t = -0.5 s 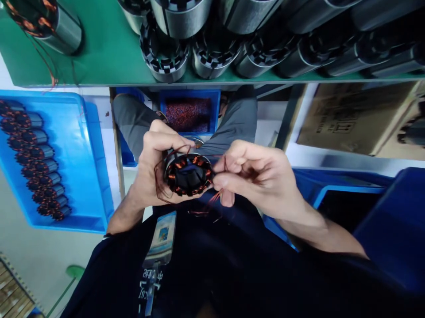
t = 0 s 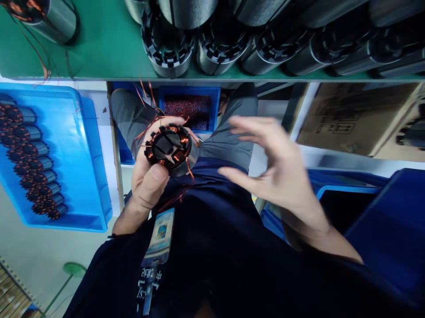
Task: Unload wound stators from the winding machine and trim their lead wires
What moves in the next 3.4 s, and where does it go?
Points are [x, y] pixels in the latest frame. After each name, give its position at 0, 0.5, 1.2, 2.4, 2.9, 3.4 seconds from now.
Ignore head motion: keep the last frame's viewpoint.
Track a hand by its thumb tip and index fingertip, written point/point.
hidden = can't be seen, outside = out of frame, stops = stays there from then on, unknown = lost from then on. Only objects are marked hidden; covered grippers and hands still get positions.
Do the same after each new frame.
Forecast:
copper-wound stator: [171, 148] [179, 150] [181, 156] [198, 194] [201, 189] [203, 184]
left hand: [163, 167]/[183, 124] [157, 150]/[178, 130] [192, 188]/[186, 134] [226, 211]/[215, 172] unknown
right hand: [219, 171]/[224, 136] [207, 180]/[205, 189] [203, 194]/[210, 180] [242, 191]/[234, 170] [225, 179]/[222, 182] [235, 186]/[203, 146]

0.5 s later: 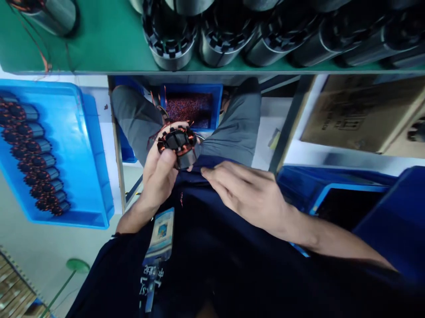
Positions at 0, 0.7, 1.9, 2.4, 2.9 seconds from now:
copper-wound stator: [179, 146] [181, 152] [198, 191] [201, 185] [204, 181]
left hand: [156, 145]/[178, 126] [192, 184]/[186, 129] [227, 208]/[215, 167] unknown
right hand: [208, 177]/[205, 186] [203, 189]/[210, 176] [242, 186]/[235, 166] [225, 175]/[222, 179] [235, 182]/[203, 141]

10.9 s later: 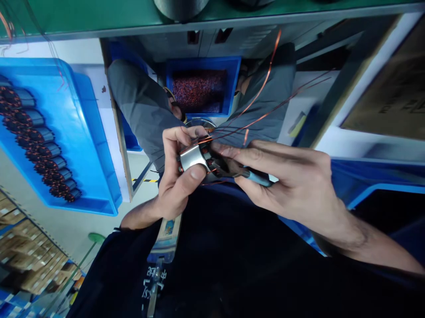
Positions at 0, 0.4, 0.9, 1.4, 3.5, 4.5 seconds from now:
copper-wound stator: outside outside outside outside outside [211, 186]
copper-wound stator: [197, 159] [197, 161] [202, 166] [201, 164] outside hidden
blue-handled wire cutters: [243, 170] [257, 167] [243, 175] [241, 170] [190, 174] hidden
left hand: [203, 183]/[191, 146] [198, 176]/[190, 152] [200, 176]/[190, 162] [196, 173]/[186, 162] outside [233, 215]/[278, 151]
right hand: [232, 166]/[211, 151] [237, 165]/[214, 146] [234, 171]/[205, 142] [230, 161]/[202, 144] [183, 181]/[171, 169] unknown

